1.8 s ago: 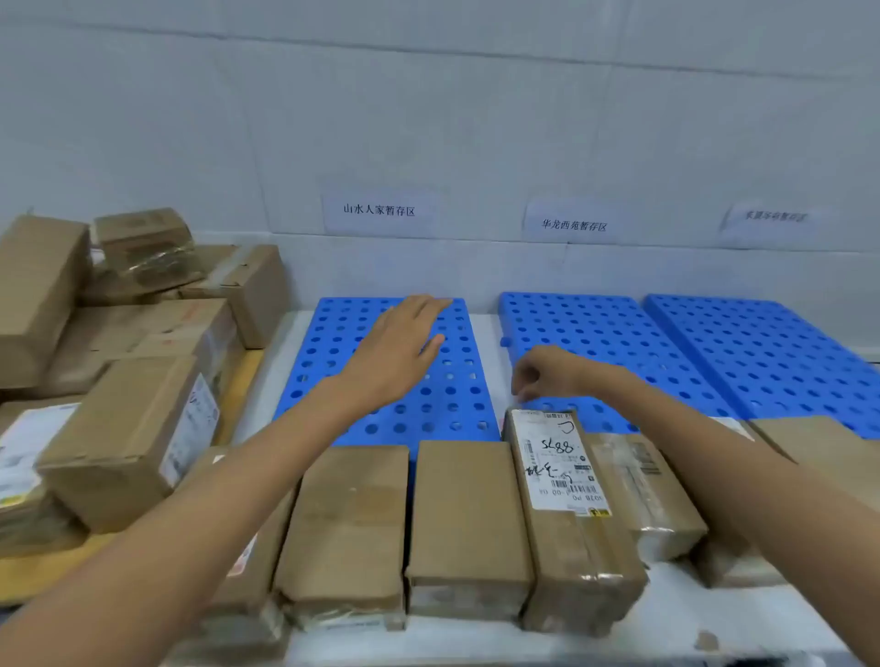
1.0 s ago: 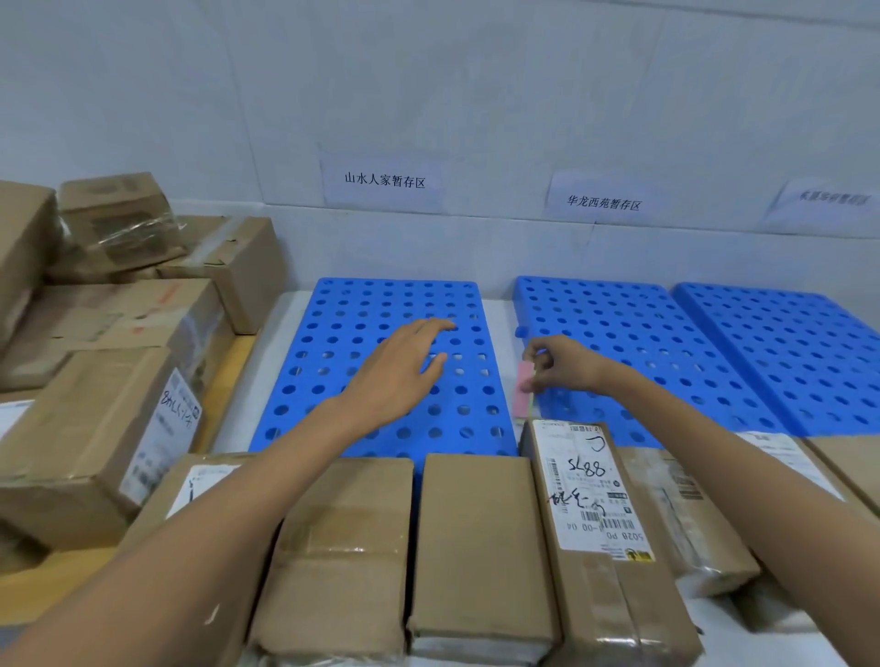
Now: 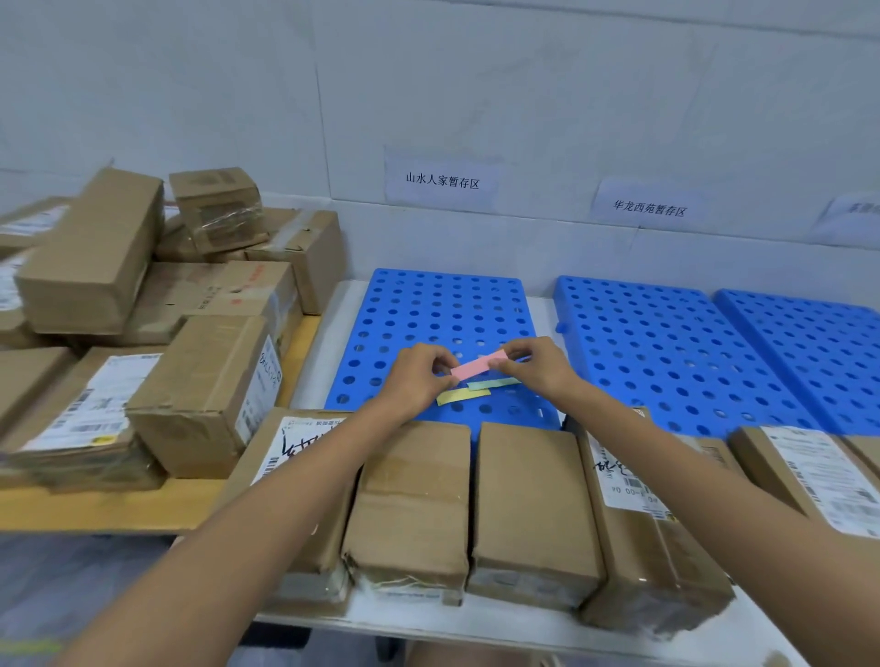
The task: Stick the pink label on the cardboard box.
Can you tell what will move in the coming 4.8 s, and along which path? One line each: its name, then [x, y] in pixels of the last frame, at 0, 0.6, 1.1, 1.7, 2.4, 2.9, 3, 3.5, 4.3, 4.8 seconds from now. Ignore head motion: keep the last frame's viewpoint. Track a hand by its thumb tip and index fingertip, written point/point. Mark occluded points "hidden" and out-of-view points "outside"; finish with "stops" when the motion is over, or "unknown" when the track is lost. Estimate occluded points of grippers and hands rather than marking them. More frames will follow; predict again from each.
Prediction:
pink sticky label pad: [478, 366] [461, 347] [352, 384] [314, 383] [330, 368] [268, 372] [271, 375] [277, 371] [279, 371] [272, 360]
left hand: [456, 381]/[457, 371] [451, 355]/[472, 357] [353, 391]/[370, 376] [299, 375]/[319, 375] [283, 366]/[299, 359] [264, 372]/[278, 374] [266, 374]/[279, 374] [273, 370]/[287, 369] [273, 373]/[285, 376] [277, 365]/[281, 359]
right hand: [488, 361]/[492, 365] [466, 328]/[451, 305] [332, 360]/[322, 345] [297, 369]/[283, 353] [301, 354]/[310, 353] [272, 378]/[253, 374] [278, 377]/[255, 379] [280, 365]/[272, 371] [281, 374]/[274, 374] [274, 355]/[274, 358]

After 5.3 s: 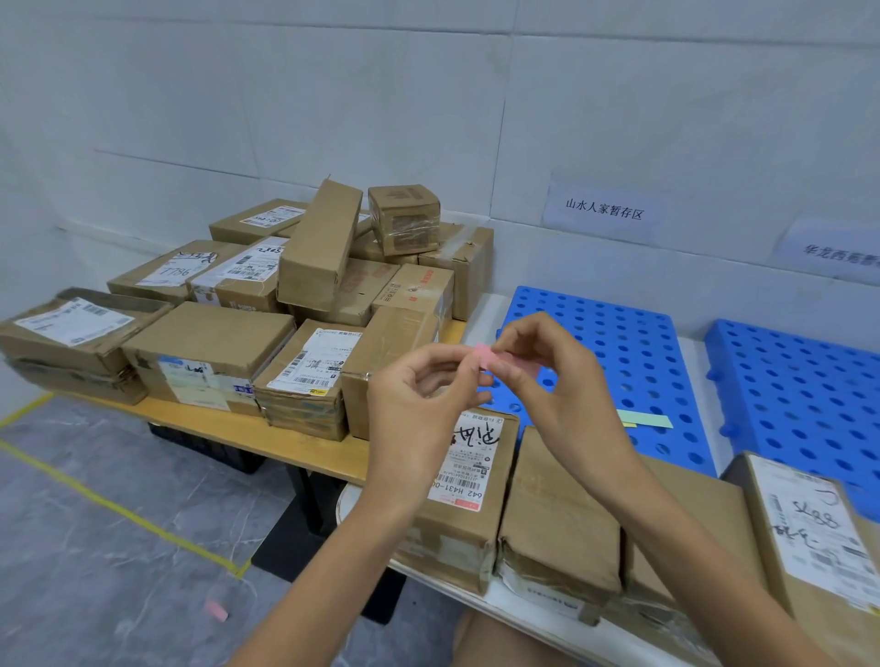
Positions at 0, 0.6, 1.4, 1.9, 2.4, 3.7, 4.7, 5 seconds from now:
pink sticky label pad: [503, 360] [504, 363] [490, 364] [485, 367] [515, 377] [495, 368] [483, 381] [476, 378]
left hand: [478, 359]/[486, 355] [460, 360]/[481, 351] [474, 370]/[484, 358] [476, 371]/[486, 361] [476, 366]/[485, 362] [487, 374]/[490, 376] [466, 384]/[482, 383] [462, 383]/[477, 384]
right hand: [485, 357]/[492, 356] [484, 359]/[480, 345] [495, 366]/[492, 356] [486, 364]/[492, 358] [478, 362]/[498, 349] [500, 358]/[490, 359] [488, 369]/[473, 376] [475, 371]/[484, 361]

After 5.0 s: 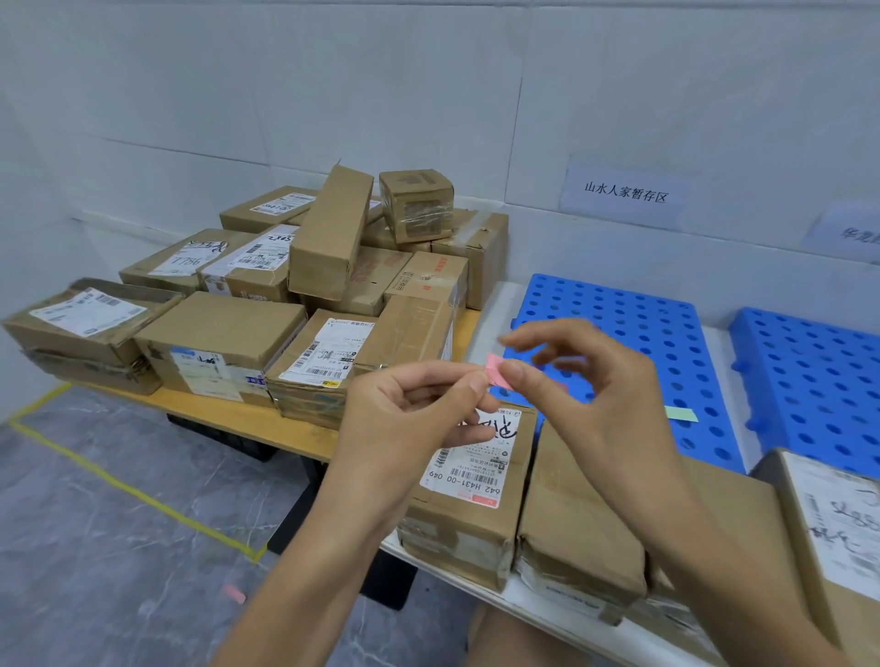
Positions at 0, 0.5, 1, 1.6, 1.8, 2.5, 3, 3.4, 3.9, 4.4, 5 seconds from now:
pink sticky label pad: [498, 373] [523, 370] [523, 379] [527, 379] [530, 372] [533, 382] [542, 376] [541, 377] [526, 381] [484, 381] [468, 382]
left hand: [482, 378]/[499, 379] [489, 378]/[501, 372] [498, 371]/[497, 379] [489, 376]/[505, 378] [482, 375]/[504, 372] [494, 371]/[503, 368] [497, 384]/[515, 378] [517, 383]/[513, 380] [488, 383]/[501, 387] [451, 383]/[464, 384] [439, 386]/[447, 390]
right hand: [497, 365]/[506, 355] [492, 371]/[500, 365] [489, 376]/[496, 378] [496, 373]/[515, 373] [498, 376]/[502, 373] [498, 377]/[498, 373] [501, 377]/[509, 379] [502, 377]/[504, 375] [484, 375]/[490, 381] [440, 379]/[455, 380] [439, 374]/[445, 386]

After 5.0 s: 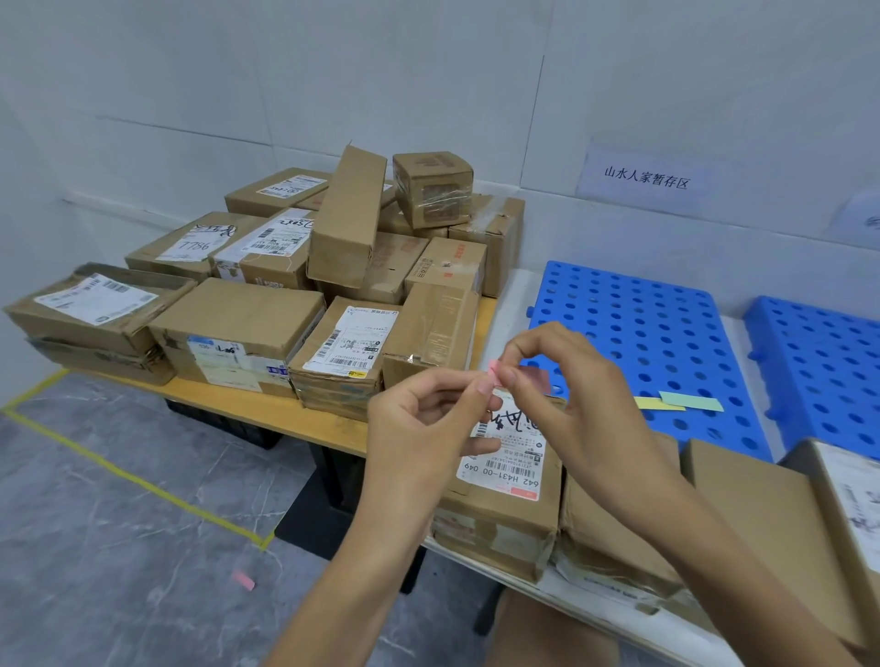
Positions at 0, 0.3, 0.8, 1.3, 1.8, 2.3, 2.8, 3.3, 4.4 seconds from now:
pink sticky label pad: [523, 375] [490, 378] [427, 398] [462, 397] [494, 394] [706, 445] [757, 424] [788, 423] [755, 435]
single pink label: hidden [511, 362] [513, 417] [508, 460] [511, 456] [531, 459] [557, 463] [595, 469] hidden
left hand: [490, 379]/[500, 383] [463, 385]/[471, 394] [391, 408]/[401, 414] [427, 408]/[435, 415] [456, 404]/[468, 411] [658, 439]/[676, 439] [739, 430]/[761, 434] [786, 433]/[761, 426] [691, 416]/[711, 420]
right hand: [493, 366]/[499, 379] [522, 351]/[518, 366] [518, 415]/[512, 421] [502, 446]/[503, 442] [496, 490]/[504, 413] [668, 439]/[674, 431] [761, 433]/[773, 431] [748, 418]/[754, 431] [714, 419]/[737, 421]

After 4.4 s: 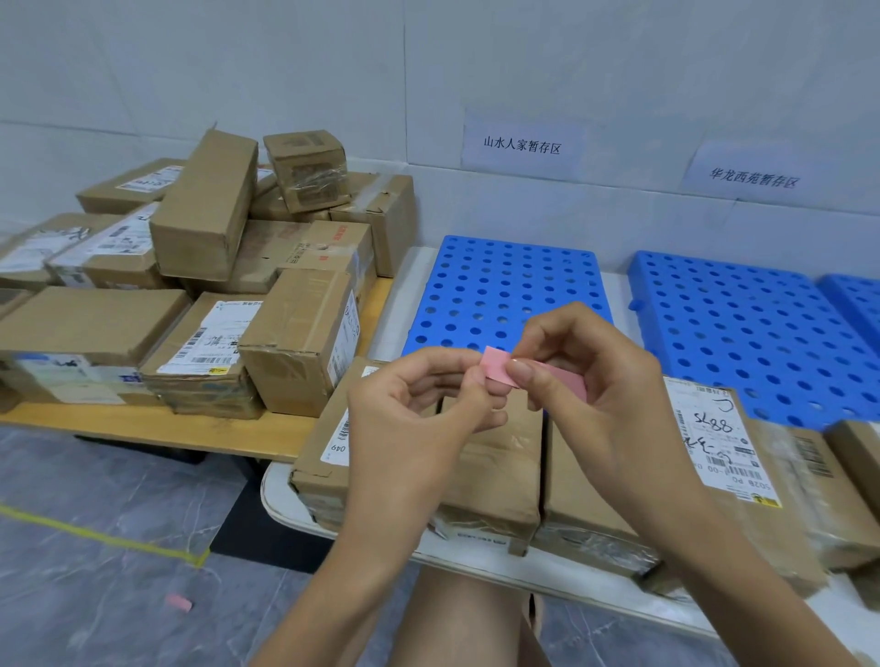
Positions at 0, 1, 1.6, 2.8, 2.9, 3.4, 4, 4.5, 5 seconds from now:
pink sticky label pad: [533, 374] [533, 367] [523, 357] [527, 372] [527, 372] [505, 389] [410, 381] [421, 369] [430, 371]
single pink label: hidden hidden hidden hidden hidden hidden [555, 345] [486, 449] [486, 464]
left hand: [486, 365]/[498, 366] [486, 371]/[499, 361] [499, 375]/[504, 363] [496, 371]/[502, 377] [494, 370]/[501, 376] [470, 390]/[475, 393] [375, 398]/[384, 401] [382, 385]/[390, 392] [390, 384]/[398, 391]
right hand: [501, 364]/[514, 363] [499, 366]/[501, 364] [495, 371]/[497, 370] [490, 370]/[502, 373] [483, 372]/[497, 375] [475, 377]/[491, 384] [575, 327]/[584, 341] [488, 464]/[487, 469] [475, 457]/[479, 450]

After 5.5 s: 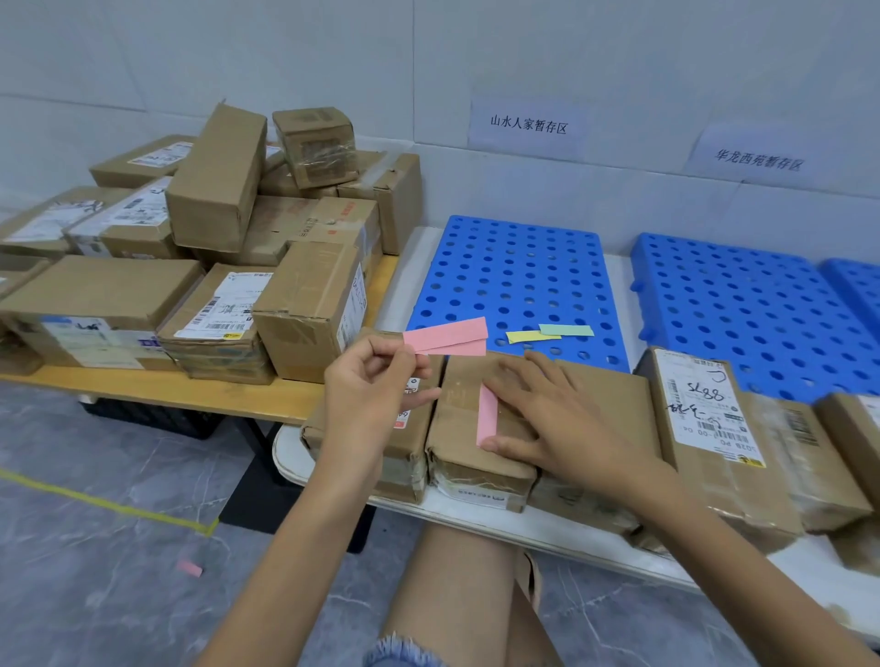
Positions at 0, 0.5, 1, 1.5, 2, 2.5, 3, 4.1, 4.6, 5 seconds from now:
pink sticky label pad: [445, 338] [564, 367] [649, 366] [688, 362] [674, 366] [667, 378] [641, 376] [717, 384] [686, 390] [685, 395]
left hand: [408, 350]/[415, 355] [516, 368]/[523, 367] [613, 366]/[625, 363] [644, 368]/[660, 366] [646, 368]/[649, 367] [611, 375]/[630, 378] [617, 381]/[638, 378] [671, 387]/[677, 383] [621, 387]/[639, 392] [624, 394]/[643, 396]
right hand: [478, 436]/[478, 369] [606, 341]/[595, 329] [668, 366]/[663, 352] [679, 374]/[670, 364] [644, 373]/[658, 370] [631, 376]/[642, 370] [645, 380]/[650, 377] [681, 382]/[683, 378] [644, 389]/[648, 382] [639, 393]/[649, 390]

